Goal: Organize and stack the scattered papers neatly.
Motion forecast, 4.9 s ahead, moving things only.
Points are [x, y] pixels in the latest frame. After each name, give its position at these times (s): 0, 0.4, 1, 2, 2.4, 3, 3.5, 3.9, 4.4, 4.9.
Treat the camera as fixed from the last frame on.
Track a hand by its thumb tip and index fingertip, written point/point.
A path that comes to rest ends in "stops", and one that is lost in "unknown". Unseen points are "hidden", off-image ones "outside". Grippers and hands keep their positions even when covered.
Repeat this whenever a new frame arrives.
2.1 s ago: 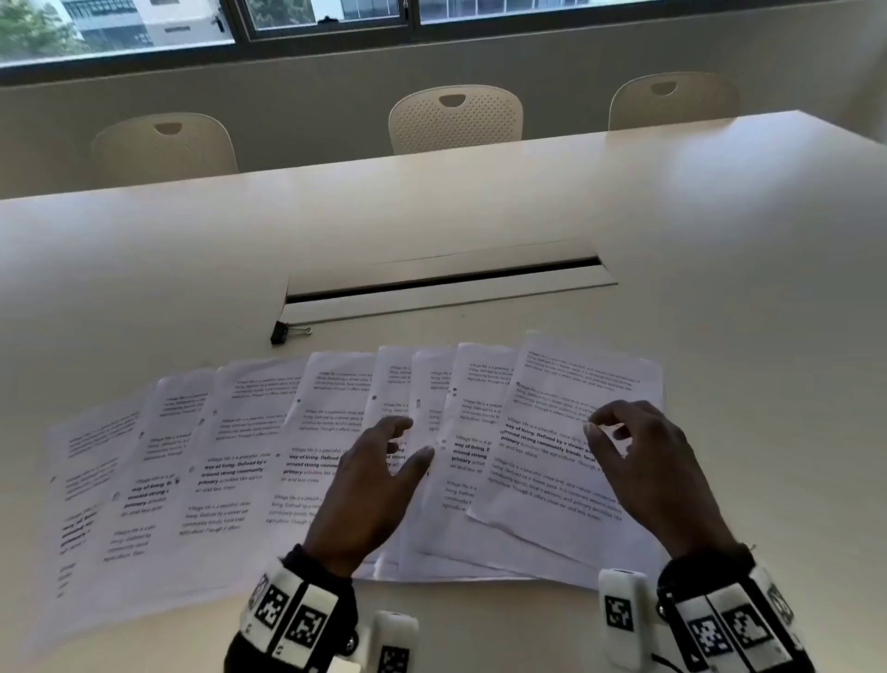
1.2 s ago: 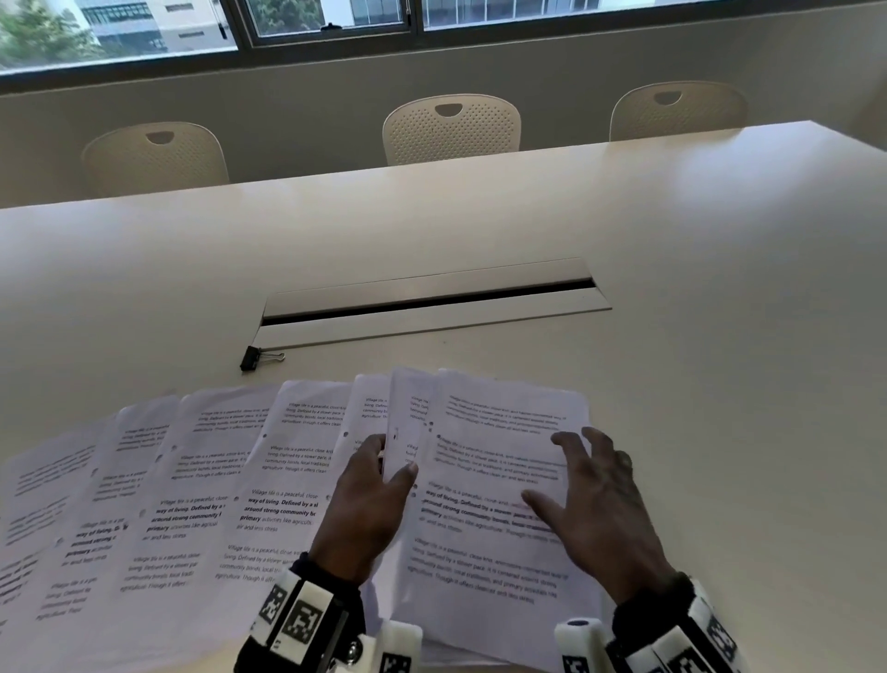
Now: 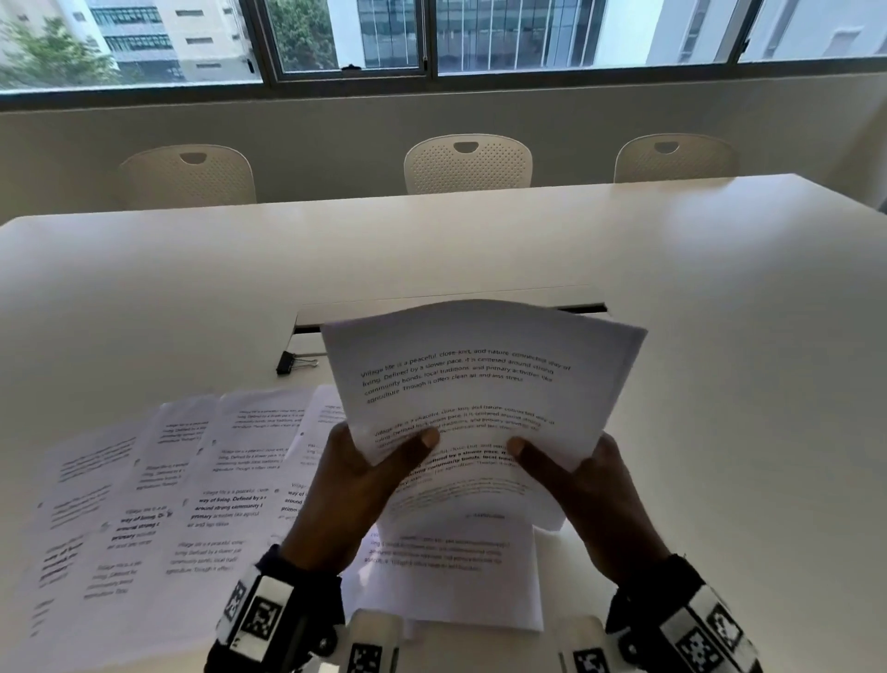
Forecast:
stack of printed papers: [478, 416] [471, 425] [499, 503] [394, 501] [370, 493] [322, 400] [283, 418] [316, 411] [406, 442] [415, 465]
printed paper sheet: [302, 472] [302, 472] [302, 472] [274, 508] hidden hidden hidden hidden hidden hidden
printed paper sheet: [450, 572] [450, 572] [450, 572] [233, 517] hidden hidden hidden hidden hidden hidden
left hand: [436, 442]/[437, 415] [416, 440]/[420, 421] [326, 525]/[279, 471] [296, 462]/[306, 471] [306, 474]/[314, 463] [255, 432]/[264, 405] [248, 423]/[232, 388] [266, 453]/[267, 422] [223, 490]/[183, 462] [241, 526]/[168, 496]
right hand: [519, 445]/[519, 422] [539, 437]/[532, 421] [549, 506]/[545, 492] [462, 473]/[464, 477] [412, 467]/[438, 450] [372, 431]/[362, 412] [343, 429]/[342, 399] [356, 449]/[356, 421] [438, 454]/[437, 450] [444, 475]/[445, 470]

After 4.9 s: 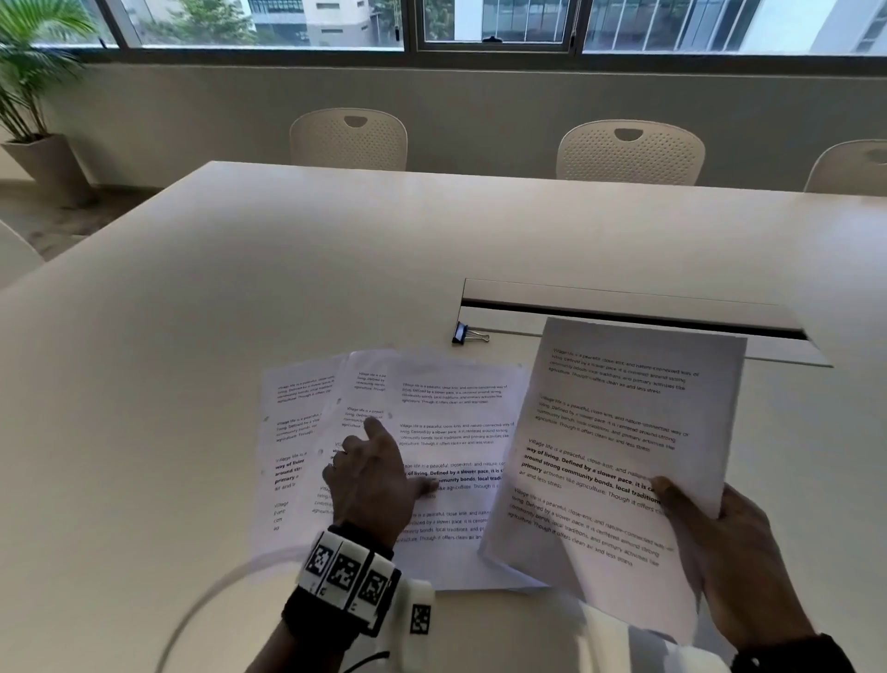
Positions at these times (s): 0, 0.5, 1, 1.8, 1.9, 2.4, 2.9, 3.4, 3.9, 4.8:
stack of printed papers: [621, 465] [598, 474] [536, 465] [557, 482] [561, 476] [565, 480] [567, 476] [478, 451] [469, 471] [454, 460]
printed paper sheet: [353, 409] [353, 409] [353, 409] [353, 409] [353, 409] [386, 465] [380, 464] [242, 390] [427, 465] hidden
printed paper sheet: [446, 472] [443, 454] [380, 375] hidden hidden hidden hidden hidden hidden hidden
left hand: [440, 481]/[375, 437] [398, 438]/[391, 438] [309, 380]/[312, 393] [437, 452]/[407, 423] [389, 465]/[333, 433] [374, 482]/[299, 447] [344, 460]/[327, 448] [171, 402]/[160, 381] [384, 461]/[366, 443] [335, 475]/[248, 450]
right hand: [662, 484]/[657, 478] [640, 486]/[637, 477] [577, 452]/[573, 442] [610, 475]/[601, 469] [616, 474]/[606, 468] [617, 478]/[606, 473] [620, 476]/[607, 472] [527, 442]/[516, 434] [523, 412]/[494, 438] [501, 447]/[492, 444]

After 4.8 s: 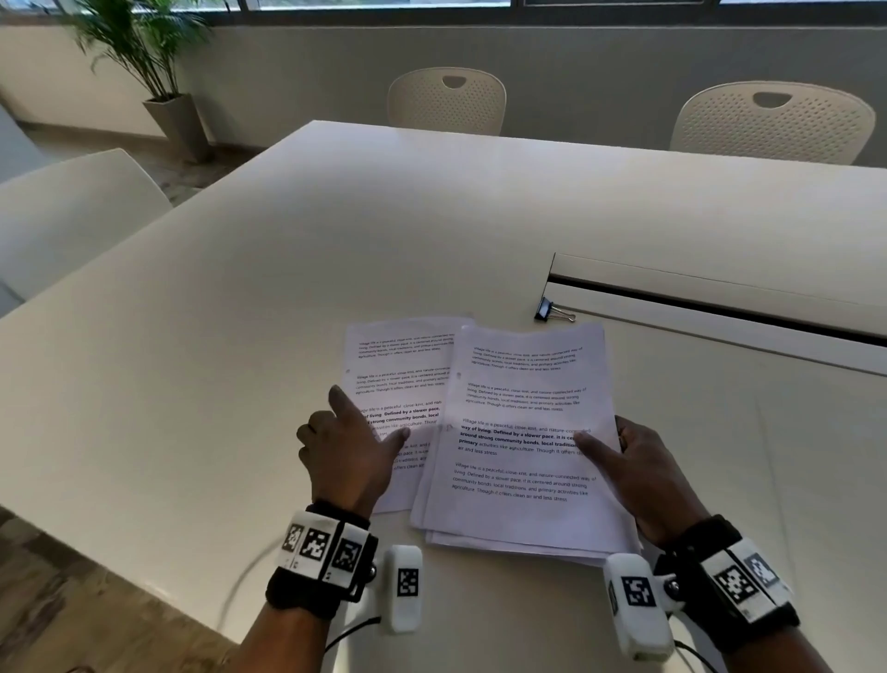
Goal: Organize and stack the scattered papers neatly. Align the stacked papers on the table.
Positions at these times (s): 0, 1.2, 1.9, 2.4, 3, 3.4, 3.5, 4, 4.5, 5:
stack of printed papers: [527, 437] [532, 444] [534, 439] [590, 349] [656, 360] [657, 360] [650, 365] [650, 364] [642, 370] [589, 293]
printed paper sheet: [402, 409] [405, 355] [538, 433] hidden hidden hidden hidden hidden hidden hidden
left hand: [408, 432]/[332, 395] [319, 363]/[321, 357] [461, 410]/[451, 388] [510, 303]/[529, 303] [595, 231]/[605, 283] [609, 224]/[641, 263] [622, 303]/[624, 298] [599, 350]/[620, 324] [578, 391]/[592, 370] [566, 342]/[564, 298]
right hand: [578, 433]/[569, 428] [576, 430]/[569, 428] [592, 431]/[584, 417] [660, 375]/[653, 359] [883, 273]/[771, 296] [885, 265]/[782, 284] [735, 344]/[734, 324] [690, 384]/[692, 367] [665, 428]/[664, 406] [671, 399]/[670, 368]

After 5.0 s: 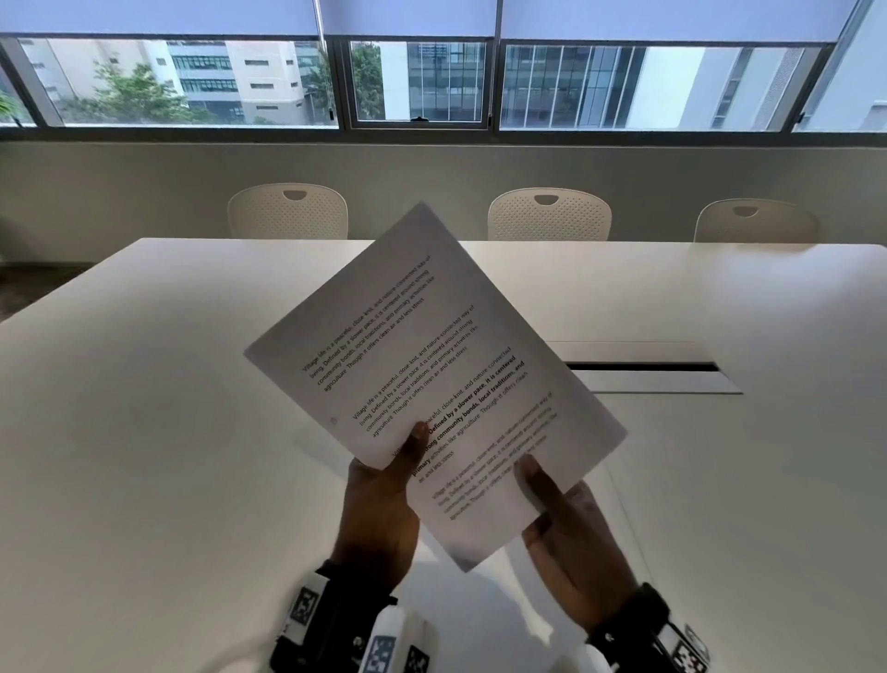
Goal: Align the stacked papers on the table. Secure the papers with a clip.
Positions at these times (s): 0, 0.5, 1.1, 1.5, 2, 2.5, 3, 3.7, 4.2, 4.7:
black binder clip: [414, 396] [414, 396] [414, 396] [414, 396] [414, 396] [414, 396] [414, 396] [414, 396] [416, 398] [458, 417]
stack of printed papers: [437, 389] [492, 444] [491, 475] [489, 475] [484, 480] [514, 464] [510, 499] [503, 505] stops
left hand: [427, 437]/[417, 397] [355, 439]/[375, 421] [407, 473]/[410, 442] [412, 477]/[411, 450] [414, 461]/[425, 455] [437, 474]/[452, 460] [454, 479]/[464, 475] [411, 438]/[404, 422] [412, 400]/[419, 391] [459, 426]/[457, 416]
right hand: [522, 466]/[516, 437] [581, 469]/[570, 460] [572, 481]/[572, 461] [577, 470]/[596, 428] [523, 442]/[504, 433] [590, 441]/[579, 441] [567, 473]/[570, 455] [601, 474]/[606, 460] [561, 489]/[561, 489] [501, 459]/[506, 419]

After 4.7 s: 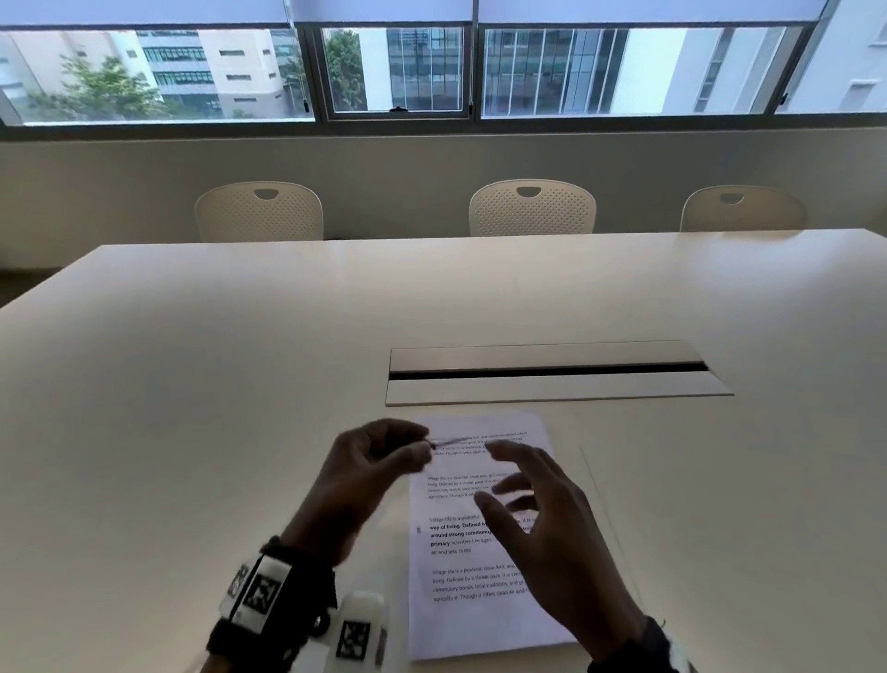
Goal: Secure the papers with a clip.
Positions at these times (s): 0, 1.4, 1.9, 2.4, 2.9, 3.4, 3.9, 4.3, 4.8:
black binder clip: [430, 444] [428, 484] [430, 493] [451, 492] [463, 485] [446, 484] [454, 441] [461, 419] [469, 421]
left hand: [430, 455]/[429, 442] [425, 496]/[447, 494] [423, 498]/[443, 492] [448, 501]/[470, 485] [446, 497]/[455, 487] [437, 482]/[450, 470] [424, 454]/[420, 434] [422, 439]/[411, 410] [420, 426]/[421, 416]
right hand: [476, 495]/[481, 448] [463, 526]/[440, 498] [475, 503]/[452, 482] [478, 480]/[467, 476] [487, 477]/[466, 474] [461, 470]/[458, 460] [473, 435]/[464, 434] [470, 406]/[468, 420] [477, 423]/[484, 419]

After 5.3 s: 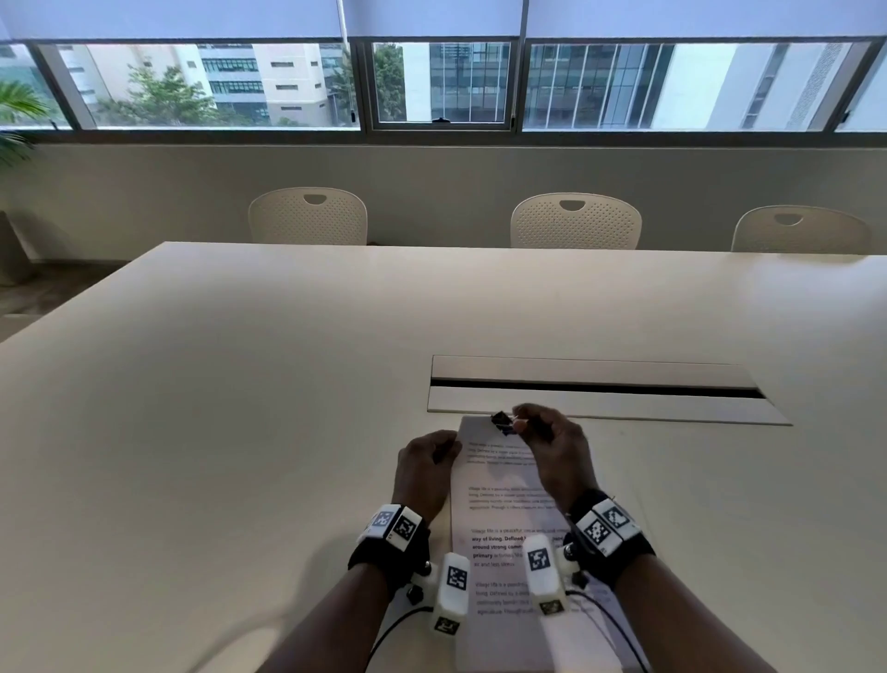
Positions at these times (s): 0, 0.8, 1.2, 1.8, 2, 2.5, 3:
black binder clip: [503, 422] [479, 421] [476, 420] [461, 411] [429, 406] [364, 379] [318, 334]
stack of printed papers: [524, 527] [535, 533] [537, 532] [519, 534] [507, 538] [429, 512] [357, 431]
left hand: [459, 444]/[469, 442] [454, 447]/[471, 443] [454, 446]/[465, 441] [438, 441]/[451, 441] [412, 447]/[428, 445] [346, 471]/[354, 451] [291, 434]/[300, 409]
right hand: [518, 425]/[517, 411] [489, 410]/[482, 405] [485, 419]/[480, 393] [590, 464]/[596, 437] [573, 504]/[590, 468] [494, 507]/[482, 491] [418, 427]/[422, 406]

